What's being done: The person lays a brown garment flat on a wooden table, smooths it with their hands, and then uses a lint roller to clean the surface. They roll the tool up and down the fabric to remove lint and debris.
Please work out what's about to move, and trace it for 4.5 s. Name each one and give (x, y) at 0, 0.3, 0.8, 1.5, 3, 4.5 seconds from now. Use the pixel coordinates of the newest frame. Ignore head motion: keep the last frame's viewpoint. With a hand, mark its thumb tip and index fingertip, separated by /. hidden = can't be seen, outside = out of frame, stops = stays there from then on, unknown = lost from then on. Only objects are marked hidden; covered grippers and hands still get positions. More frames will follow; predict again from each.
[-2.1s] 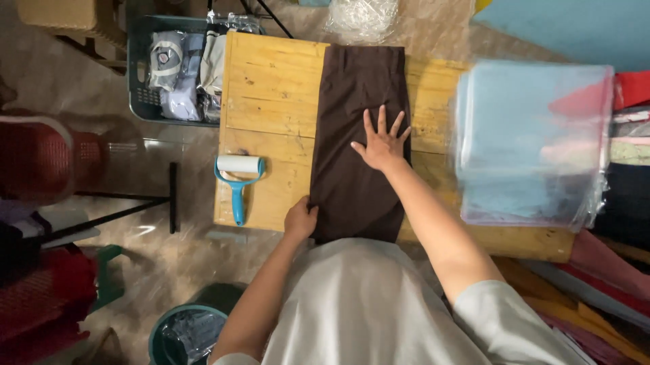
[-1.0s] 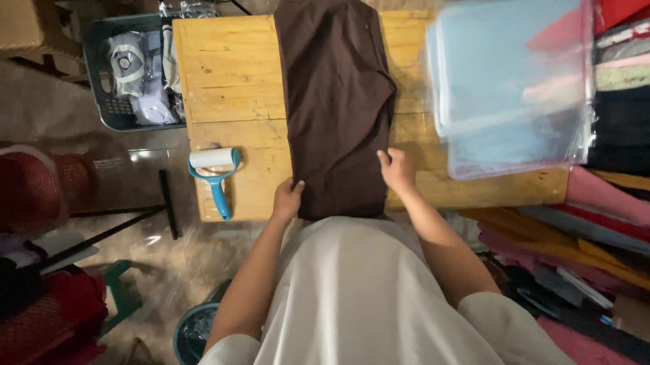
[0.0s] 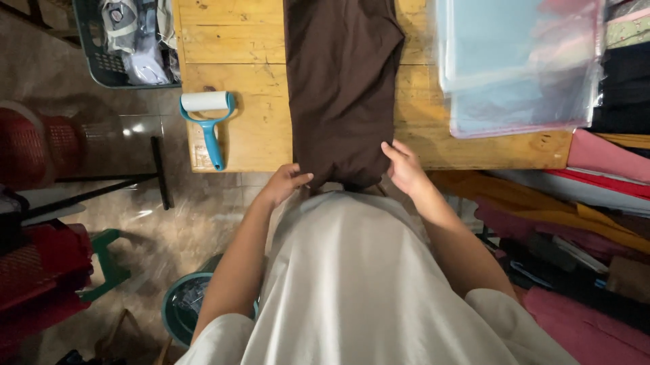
brown trousers: (341, 71) (340, 69) (338, 66) (340, 67) (342, 61) (348, 48)
left hand: (311, 176)/(310, 170) (294, 175)/(295, 173) (304, 175)/(304, 175) (323, 174)/(310, 169) (327, 79)/(317, 50) (355, 55)/(350, 20)
right hand: (376, 140)/(377, 135) (376, 164)/(372, 161) (357, 172)/(369, 177) (359, 174)/(364, 182) (382, 72)/(384, 71) (377, 98)/(380, 100)

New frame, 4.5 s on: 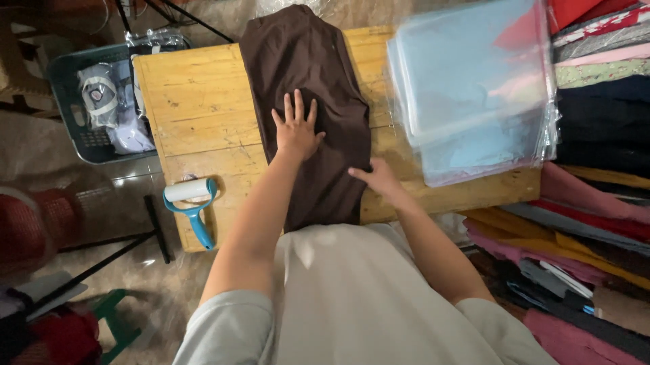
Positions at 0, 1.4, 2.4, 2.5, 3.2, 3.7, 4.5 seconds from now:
brown trousers: (317, 127) (316, 135) (315, 144) (315, 143) (313, 141) (314, 136) (310, 115)
left hand: (324, 134)/(315, 102) (297, 177)/(281, 173) (296, 228)/(292, 225) (296, 235)/(297, 229) (292, 234)/(278, 227) (287, 218)/(281, 212) (287, 208)/(287, 210)
right hand: (351, 169)/(355, 167) (355, 226)/(360, 230) (352, 245)/(353, 231) (351, 237)/(350, 231) (346, 227)/(364, 220) (345, 207)/(348, 202) (345, 191)/(348, 192)

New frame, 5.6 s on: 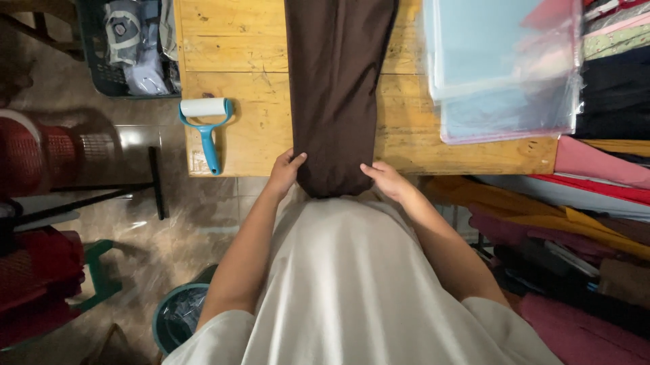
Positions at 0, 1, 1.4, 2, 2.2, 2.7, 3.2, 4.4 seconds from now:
brown trousers: (336, 61) (337, 57) (340, 60) (343, 56) (341, 60) (341, 59) (345, 56) (343, 85)
left hand: (306, 154)/(309, 151) (320, 194)/(317, 193) (312, 188)/(314, 193) (314, 188)/(314, 190) (312, 190)/(309, 194) (301, 179)/(294, 182) (310, 146)/(300, 140) (301, 170)/(297, 164)
right hand: (362, 166)/(364, 170) (353, 200)/(352, 197) (365, 189)/(380, 190) (382, 133)/(380, 141) (375, 117)/(384, 120) (369, 133)/(383, 129) (366, 121)/(381, 115) (365, 159)/(373, 158)

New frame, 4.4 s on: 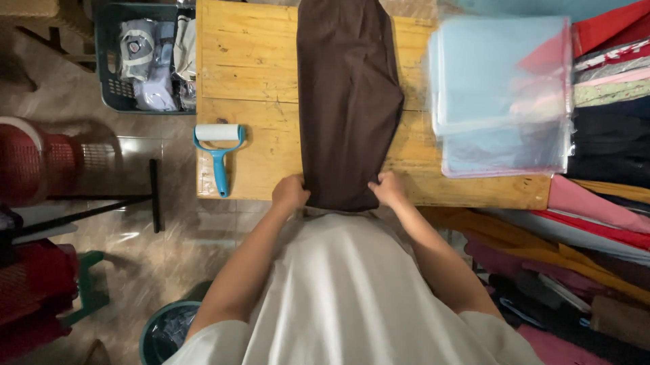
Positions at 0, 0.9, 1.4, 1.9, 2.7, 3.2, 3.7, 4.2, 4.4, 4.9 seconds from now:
blue lint roller: (218, 150) (219, 146) (291, 121) (315, 120) (327, 72) (319, 116) (324, 96) (338, 41) (332, 76) (331, 138)
left hand: (307, 194)/(303, 188) (232, 161)/(222, 165) (300, 144)/(287, 146) (321, 136)/(309, 136) (333, 88)/(320, 84) (324, 130)/(311, 128) (329, 110)/(316, 105) (344, 58)/(330, 56) (338, 93)/(323, 87) (339, 151)/(330, 152)
right hand: (369, 186)/(376, 184) (476, 348)/(432, 339) (455, 356)/(430, 333) (417, 350)/(412, 322) (357, 125)/(370, 89) (357, 113)/(370, 83) (357, 126)/(374, 96) (356, 130)/(374, 98) (355, 129)/(374, 98) (347, 138)/(358, 140)

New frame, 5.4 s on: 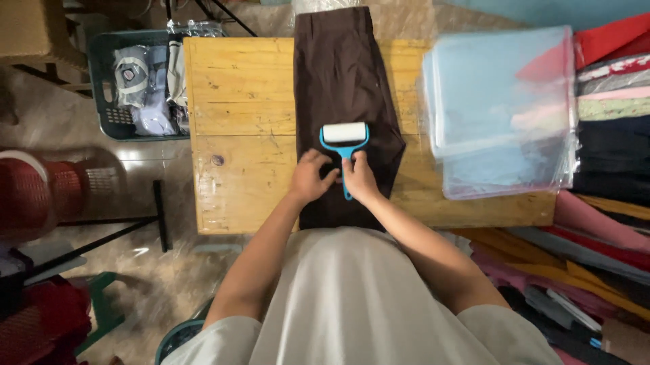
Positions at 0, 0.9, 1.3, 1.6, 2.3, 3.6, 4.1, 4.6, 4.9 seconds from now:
brown trousers: (347, 126) (347, 126) (347, 126) (347, 126) (341, 138) (340, 126) (345, 110) stops
blue lint roller: (345, 149) (375, 180) (362, 93) (360, 55) (422, 161) (396, 135) (402, 74) (405, 121) (381, 150)
left hand: (336, 172)/(329, 161) (329, 178)/(314, 135) (329, 180)/(314, 135) (330, 178)/(314, 133) (317, 166)/(295, 143) (309, 165)/(309, 164) (311, 131)/(303, 128) (308, 152)/(304, 154) (307, 163)/(304, 164)
right hand: (346, 157)/(350, 158) (375, 192)/(383, 188) (361, 103)/(369, 105) (359, 64)/(364, 78) (411, 173)/(416, 185) (385, 153)/(396, 152) (390, 95)/(402, 95) (392, 135)/(401, 139) (373, 166)/(389, 160)

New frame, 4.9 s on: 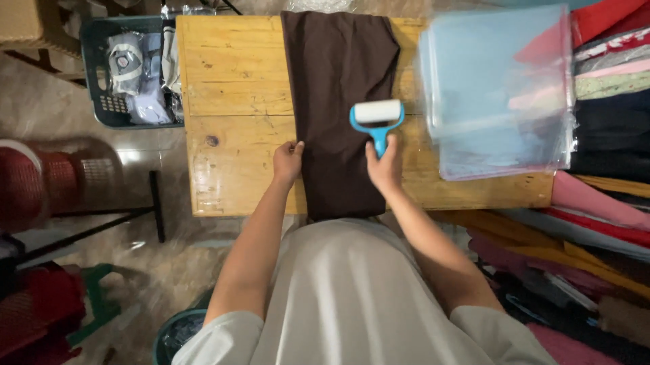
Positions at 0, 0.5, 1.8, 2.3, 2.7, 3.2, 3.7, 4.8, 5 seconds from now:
blue lint roller: (378, 129) (362, 64) (357, 103) (336, 135) (322, 67) (329, 98) (324, 130) (316, 131) (312, 98)
left hand: (303, 143)/(300, 145) (308, 150)/(302, 153) (309, 172)/(305, 171) (314, 184)/(310, 177) (319, 158)/(313, 150) (305, 160)/(299, 159) (307, 191)/(304, 189) (318, 140)/(313, 144) (314, 106)/(309, 110)
right hand: (370, 145)/(386, 139) (359, 78)/(362, 80) (353, 129)/(364, 115) (334, 157)/(343, 142) (320, 87)/(328, 82) (327, 121)/(336, 108) (320, 153)/(332, 137) (341, 176)/(352, 148) (346, 188)/(360, 157)

